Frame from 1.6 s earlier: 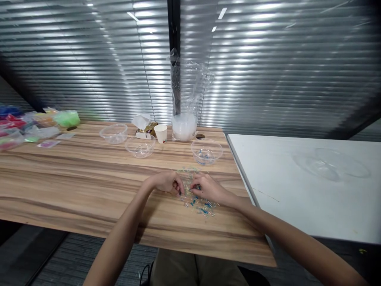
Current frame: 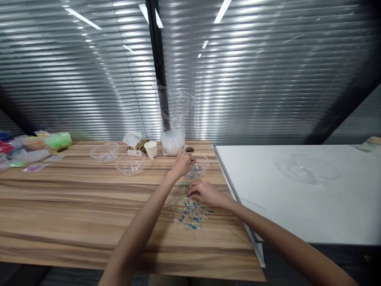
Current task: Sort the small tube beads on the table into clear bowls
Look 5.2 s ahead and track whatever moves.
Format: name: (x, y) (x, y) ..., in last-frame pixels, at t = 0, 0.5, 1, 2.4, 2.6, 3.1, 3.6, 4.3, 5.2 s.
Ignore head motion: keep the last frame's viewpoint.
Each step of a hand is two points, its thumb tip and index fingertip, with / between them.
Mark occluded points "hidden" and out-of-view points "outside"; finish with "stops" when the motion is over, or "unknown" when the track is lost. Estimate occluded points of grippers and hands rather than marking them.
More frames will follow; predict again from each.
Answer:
left hand: (195, 162)/(196, 164) (182, 201)/(187, 203) (181, 204)/(187, 207) (179, 193)/(181, 194) (178, 193)/(180, 195) (177, 192)/(181, 195) (178, 174)/(182, 177) (192, 165)/(196, 164) (193, 233)/(201, 216)
right hand: (190, 197)/(188, 198) (189, 196)/(186, 201) (189, 197)/(186, 201) (192, 200)/(188, 204) (191, 199)/(189, 204) (193, 187)/(193, 191) (200, 162)/(198, 162) (196, 203)/(195, 207) (197, 200)/(195, 203)

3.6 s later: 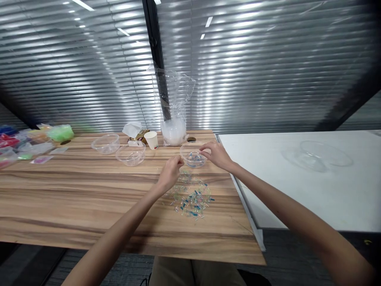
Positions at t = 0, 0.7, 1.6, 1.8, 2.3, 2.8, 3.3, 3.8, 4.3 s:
left hand: (178, 164)/(182, 167) (193, 154)/(197, 154) (194, 220)/(202, 204) (197, 225)/(205, 207) (182, 225)/(191, 204) (182, 223)/(190, 204) stops
right hand: (201, 151)/(199, 151) (198, 192)/(196, 196) (198, 188)/(196, 192) (198, 188)/(193, 190) (196, 188)/(196, 192) (194, 188)/(193, 190) (195, 188)/(193, 191) (195, 187)/(195, 191) (194, 188)/(196, 192)

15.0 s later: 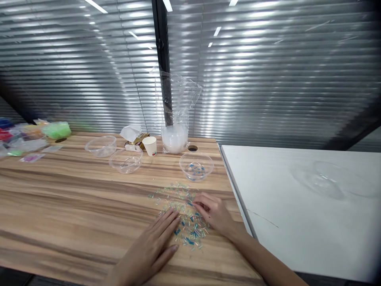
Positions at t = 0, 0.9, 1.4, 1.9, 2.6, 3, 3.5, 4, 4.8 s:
left hand: (173, 245)/(182, 220) (172, 240)/(181, 217) (173, 235)/(180, 214) (169, 240)/(174, 214) (165, 271)/(172, 235) (162, 273)/(168, 237) (163, 256)/(168, 227) (164, 262)/(169, 230) (147, 253)/(152, 223)
right hand: (195, 202)/(192, 207) (194, 200)/(190, 204) (192, 204)/(188, 207) (193, 206)/(190, 209) (193, 212)/(189, 213) (196, 208)/(192, 209) (197, 207)/(196, 210) (197, 212)/(194, 213) (216, 282)/(203, 271)

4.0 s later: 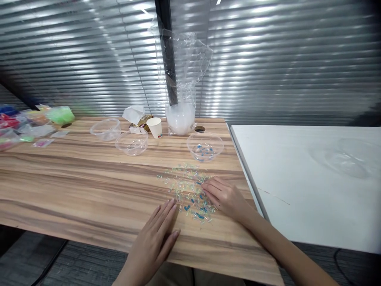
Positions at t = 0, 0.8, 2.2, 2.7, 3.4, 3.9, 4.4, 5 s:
left hand: (175, 233)/(178, 207) (159, 226)/(162, 201) (176, 238)/(182, 212) (191, 239)/(191, 208) (191, 241)/(190, 210) (190, 246)/(191, 214) (186, 254)/(189, 225) outside/(229, 245)
right hand: (206, 191)/(202, 192) (227, 251)/(214, 242) (205, 238)/(196, 215) (206, 244)/(199, 215) (227, 248)/(220, 219) (232, 258)/(222, 227) (239, 263)/(230, 230) (236, 266)/(226, 232)

